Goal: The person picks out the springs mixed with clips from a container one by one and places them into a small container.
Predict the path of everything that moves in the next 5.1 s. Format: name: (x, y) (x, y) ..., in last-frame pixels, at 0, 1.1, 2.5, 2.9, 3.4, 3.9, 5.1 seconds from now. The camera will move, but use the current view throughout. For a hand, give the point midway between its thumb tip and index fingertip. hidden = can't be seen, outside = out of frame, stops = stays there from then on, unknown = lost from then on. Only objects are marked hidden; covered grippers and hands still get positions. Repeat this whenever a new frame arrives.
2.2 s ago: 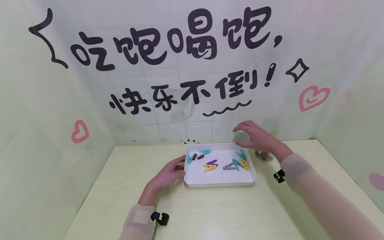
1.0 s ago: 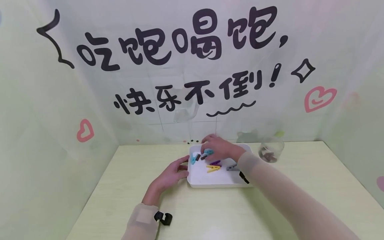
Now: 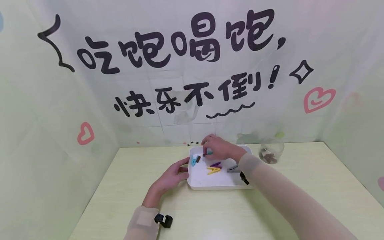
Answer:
small dark brown spring: (205, 155) (225, 145) (267, 138) (273, 140) hidden hidden hidden
right hand: (200, 157) (221, 147) (263, 142) (268, 143) (265, 136) (257, 134) (224, 140)

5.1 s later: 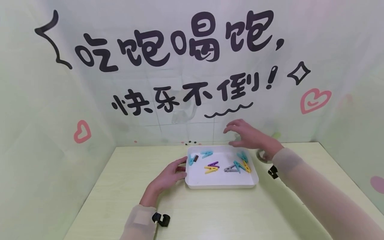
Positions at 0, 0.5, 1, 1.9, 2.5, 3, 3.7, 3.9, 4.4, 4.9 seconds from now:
small dark brown spring: (196, 158) (196, 158) (196, 158) (197, 160) (204, 153) (213, 150) (228, 146) (233, 145) (247, 143) (262, 142)
right hand: (222, 139) (207, 144) (195, 154) (194, 161) (200, 154) (209, 152) (224, 148) (229, 147) (242, 146) (258, 145)

